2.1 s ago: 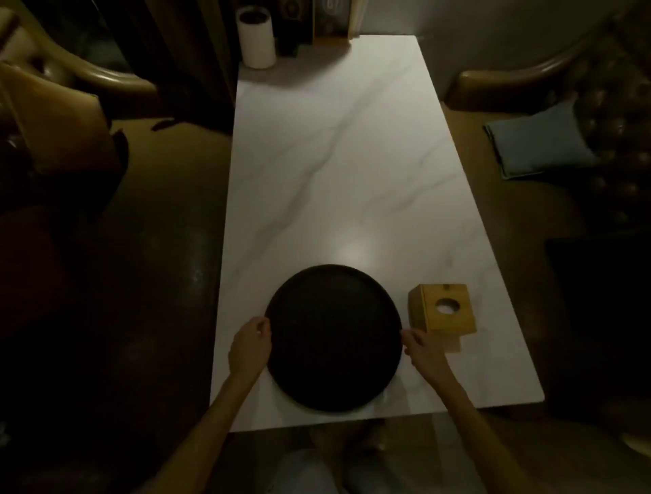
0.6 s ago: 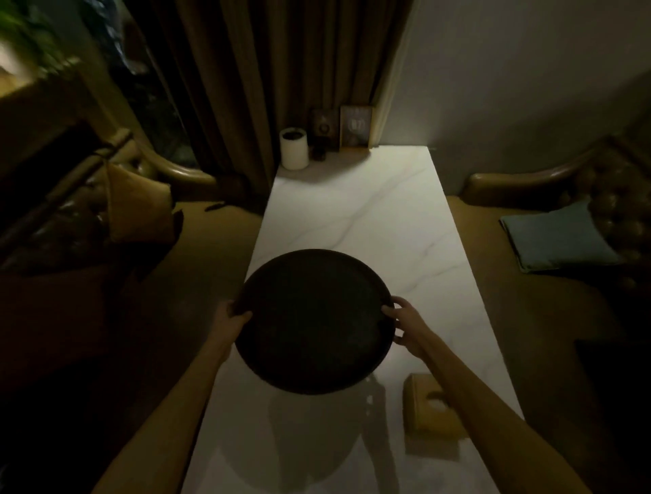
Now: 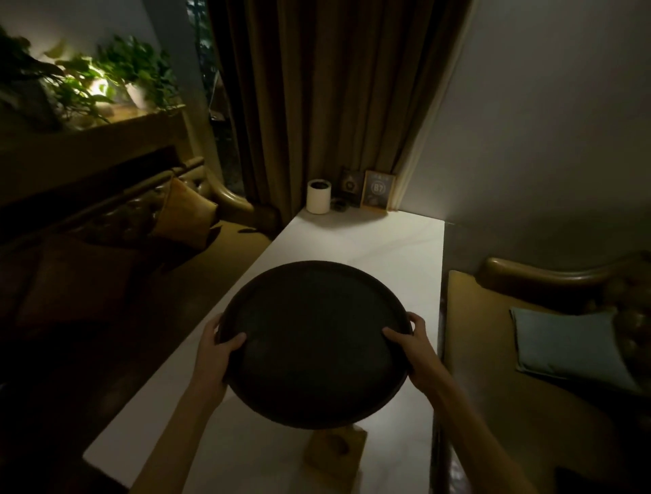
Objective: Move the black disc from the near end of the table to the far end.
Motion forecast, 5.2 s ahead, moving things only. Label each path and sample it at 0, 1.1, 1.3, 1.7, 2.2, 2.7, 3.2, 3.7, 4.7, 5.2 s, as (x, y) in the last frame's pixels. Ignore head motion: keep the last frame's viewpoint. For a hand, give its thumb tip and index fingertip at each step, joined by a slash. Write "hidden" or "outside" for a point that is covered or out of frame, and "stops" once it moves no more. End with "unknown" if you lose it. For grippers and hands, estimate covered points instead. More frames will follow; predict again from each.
round black tray: (315, 343) (223, 378) (240, 373) (255, 346) (326, 252) (375, 229) (373, 259) (369, 266) (363, 247) (360, 244)
left hand: (248, 332)/(229, 311) (202, 400)/(148, 397) (245, 385)/(191, 391) (251, 343)/(210, 349) (335, 222)/(314, 217) (373, 203)/(360, 201) (353, 240)/(344, 237) (346, 248)/(337, 241) (374, 247)/(363, 244) (371, 242)/(360, 241)
right hand: (380, 330)/(399, 312) (307, 297)/(305, 279) (315, 285)/(308, 269) (329, 262)/(324, 249) (380, 204)/(377, 199) (410, 190)/(411, 186) (404, 228)/(406, 226) (400, 235)/(401, 231) (392, 239)/(387, 235) (389, 236)/(384, 231)

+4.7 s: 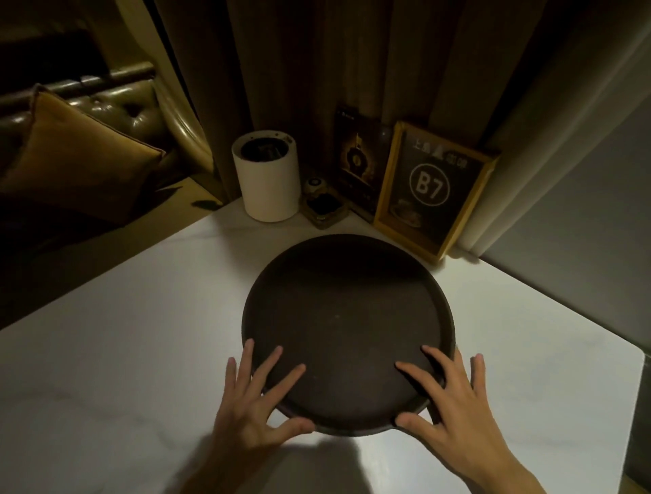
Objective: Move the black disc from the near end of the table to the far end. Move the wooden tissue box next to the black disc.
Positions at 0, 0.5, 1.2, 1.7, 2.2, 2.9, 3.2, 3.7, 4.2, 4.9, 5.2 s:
round black tray: (348, 334) (347, 320) (350, 317) (347, 314) (345, 302) (328, 300) stops
left hand: (313, 419)/(301, 373) (317, 387)/(305, 351) (320, 405)/(300, 351) (321, 406)/(297, 357) outside unknown
right hand: (395, 410)/(397, 364) (394, 381)/(395, 339) (391, 396)/(396, 348) (390, 393)/(397, 353) (379, 361)/(389, 351) unknown

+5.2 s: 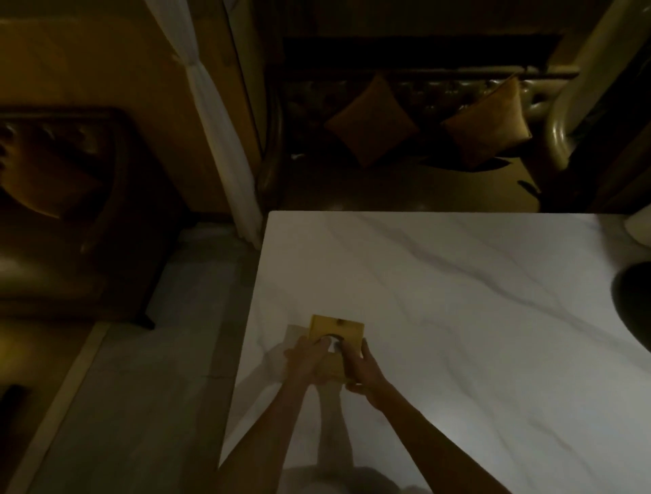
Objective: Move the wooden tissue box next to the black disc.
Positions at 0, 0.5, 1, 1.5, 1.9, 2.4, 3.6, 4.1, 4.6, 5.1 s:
wooden tissue box: (335, 344) (465, 320) outside outside outside outside outside outside outside outside
left hand: (329, 338)/(312, 342) (477, 320)/(448, 309) outside outside outside outside outside outside outside outside
right hand: (344, 339)/(361, 335) (493, 310)/(474, 310) outside outside outside outside outside outside outside outside

